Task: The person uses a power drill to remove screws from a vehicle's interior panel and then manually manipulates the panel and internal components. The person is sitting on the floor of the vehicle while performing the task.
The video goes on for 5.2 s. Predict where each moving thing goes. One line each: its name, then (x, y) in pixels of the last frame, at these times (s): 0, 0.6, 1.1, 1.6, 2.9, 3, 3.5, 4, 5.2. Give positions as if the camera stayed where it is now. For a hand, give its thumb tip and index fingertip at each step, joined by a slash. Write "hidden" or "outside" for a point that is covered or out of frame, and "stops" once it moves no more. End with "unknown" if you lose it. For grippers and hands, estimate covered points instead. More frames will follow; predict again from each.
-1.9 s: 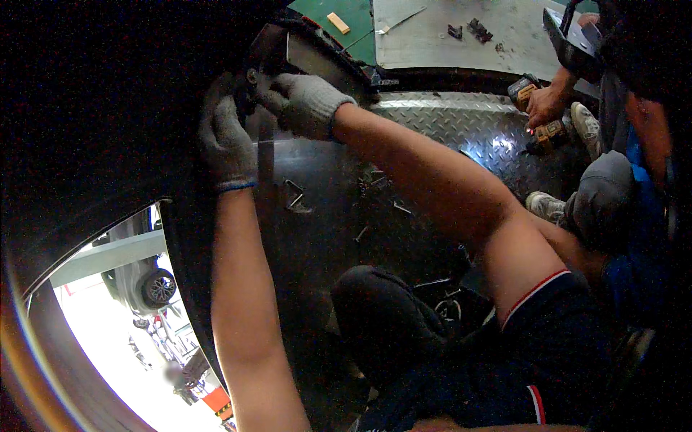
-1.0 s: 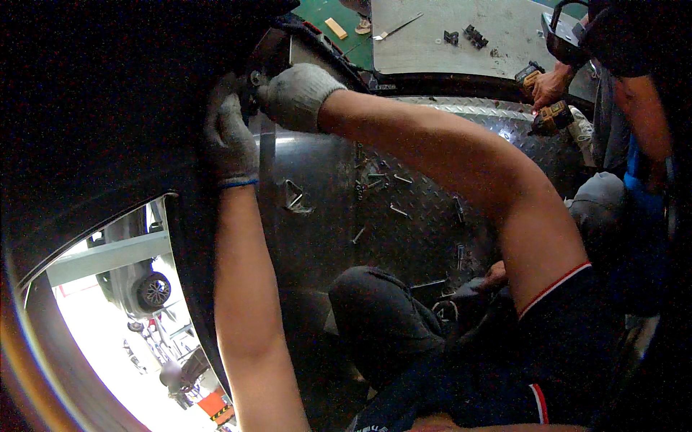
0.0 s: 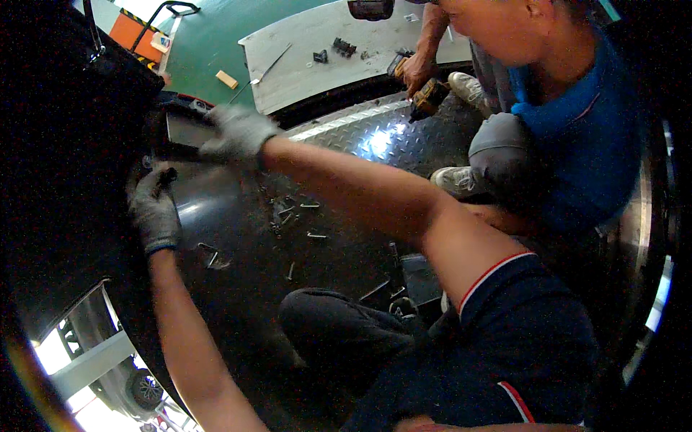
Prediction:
yellow and black cordless drill: (422, 91) (422, 91) (356, 151) (317, 235) (229, 159) (226, 157) (218, 162) (213, 161) (211, 157)
left hand: (160, 181)/(162, 166) (167, 170)/(168, 156) (161, 171)/(159, 152) (293, 232)/(288, 207) (167, 182)/(155, 156) (167, 184)/(148, 154) (178, 182)/(166, 163) (181, 181)/(169, 168) (156, 199)/(136, 157)
right hand: (204, 150)/(213, 119) (414, 83)/(433, 83) (363, 125)/(386, 131) (313, 206)/(318, 203) (223, 190)/(222, 172) (221, 186)/(221, 169) (220, 185)/(221, 175) (215, 183)/(208, 174) (211, 183)/(210, 174)

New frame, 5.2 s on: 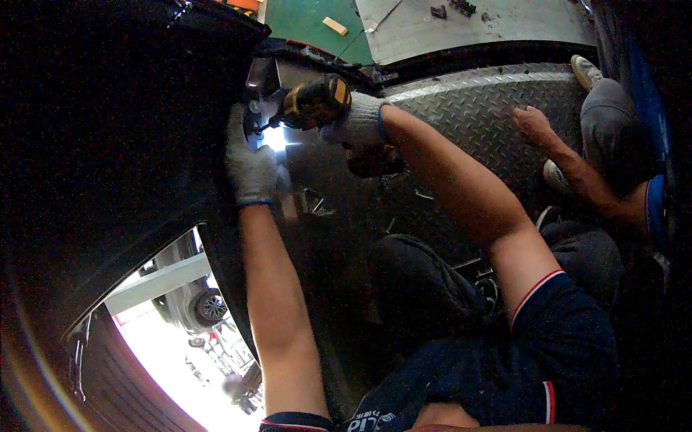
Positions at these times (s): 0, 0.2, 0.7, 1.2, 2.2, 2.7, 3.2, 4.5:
left hand: (261, 147)/(238, 107) (263, 148)/(240, 107) (262, 151)/(236, 110) (264, 146)/(240, 106) (266, 142)/(248, 106) (258, 142)/(225, 109) stops

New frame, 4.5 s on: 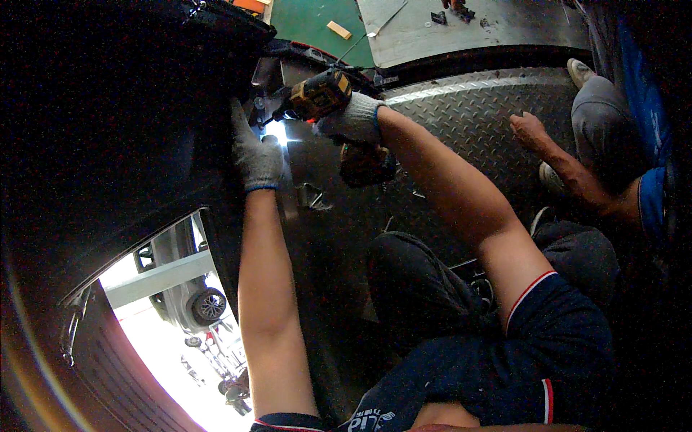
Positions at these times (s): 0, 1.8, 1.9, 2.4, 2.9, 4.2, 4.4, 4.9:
yellow and black cordless drill: (327, 104) (328, 104) (328, 103) (334, 103) (359, 121) (522, 173) (516, 176) (486, 168)
long socket bit: hidden hidden hidden hidden hidden (475, 189) (464, 177) (445, 163)
left hand: (267, 136)/(231, 101) (266, 134)/(238, 100) (269, 131)/(246, 100) (278, 127)/(276, 111) (294, 132)/(289, 122) (496, 203)/(478, 204) (479, 176)/(469, 182) (438, 157)/(446, 159)
right hand: (320, 132)/(323, 129) (320, 132)/(322, 128) (320, 132)/(322, 128) (326, 131)/(324, 125) (343, 144)/(341, 134) (506, 195)/(509, 182) (503, 197)/(505, 184) (478, 187)/(474, 176)

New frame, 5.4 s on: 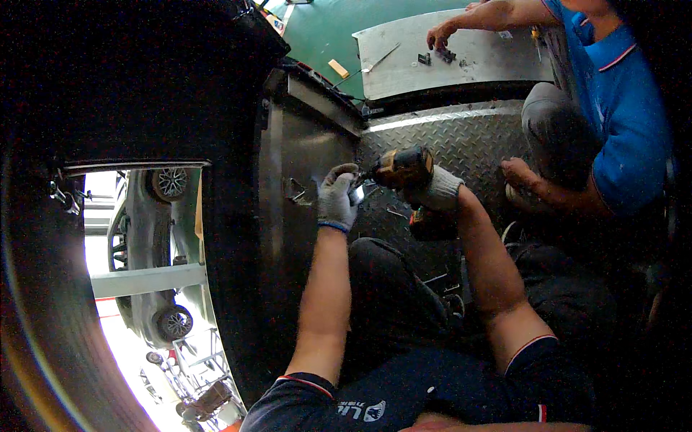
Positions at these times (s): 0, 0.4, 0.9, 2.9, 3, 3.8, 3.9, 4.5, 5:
yellow and black cordless drill: (408, 175) (391, 175) (330, 99) (379, 124) (401, 158) (438, 214) (440, 209) stops
long socket bit: (360, 179) (342, 181) (285, 98) hidden (361, 169) (408, 226) stops
left hand: (350, 174)/(351, 167) (331, 160)/(333, 154) (230, 202)/(203, 182) (232, 200)/(217, 183) (229, 203)/(214, 185) (217, 177)/(210, 167) (204, 172)/(203, 168) (231, 419)/(227, 412) (244, 422)/(228, 409)
right hand: (401, 207)/(390, 183) (383, 197)/(371, 177) (316, 126)/(318, 122) (370, 141)/(367, 133) (399, 177)/(399, 174) (448, 224)/(454, 212) (440, 217)/(444, 204) (338, 351)/(316, 342) (285, 374)/(277, 373)

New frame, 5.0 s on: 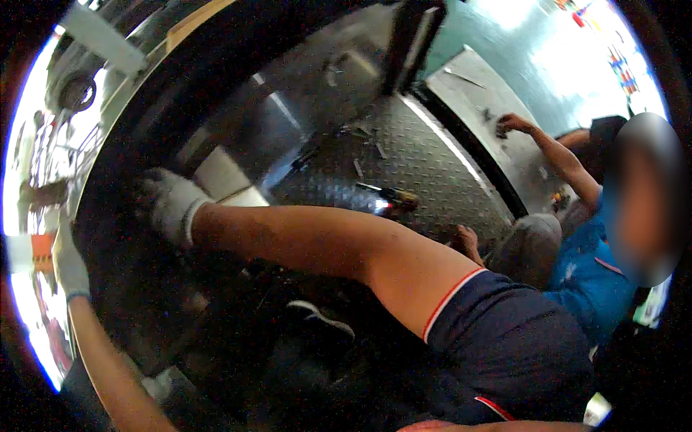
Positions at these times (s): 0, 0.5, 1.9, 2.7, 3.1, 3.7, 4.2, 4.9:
metal combination wrench: hidden hidden hidden (305, 279) (212, 237) (163, 211) (163, 222) (133, 250)
left hand: (65, 242)/(60, 213) (62, 234)/(59, 212) (56, 231)/(45, 196) (71, 250)/(71, 232) (76, 249)/(83, 221) (69, 235)/(79, 198) (69, 239)/(81, 199) (69, 245)/(85, 206)
right hand: (146, 215)/(138, 206) (339, 30)/outside (316, 270)/(317, 265) (317, 291)/(314, 284) (225, 243)/(224, 230) (145, 217)/(149, 201) (135, 228)/(146, 206) (123, 246)/(122, 226)

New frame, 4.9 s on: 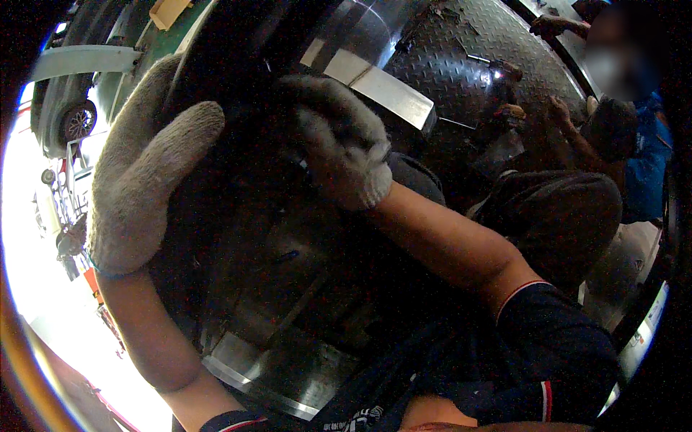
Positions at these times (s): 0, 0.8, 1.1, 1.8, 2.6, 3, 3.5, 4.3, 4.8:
metal combination wrench: (319, 121) (352, 71) (341, 66) (270, 112) (341, 107) (338, 110) (353, 112) hidden hidden
left hand: (207, 109)/(222, 54) (207, 111)/(207, 58) (207, 113)/(205, 57) (231, 97)/(234, 48) (214, 104)/(219, 57) (215, 102)/(224, 54) (255, 180)/(223, 99) (192, 108)/(198, 68) (222, 99)/(229, 57)
right hand: (296, 121)/(284, 94) (367, 67)/(348, 61) (356, 57)/(338, 52) (260, 168)/(271, 146) (342, 123)/(327, 107) (343, 115)/(319, 107) (343, 117)/(333, 83) (279, 103)/(256, 80) (273, 135)/(275, 85)

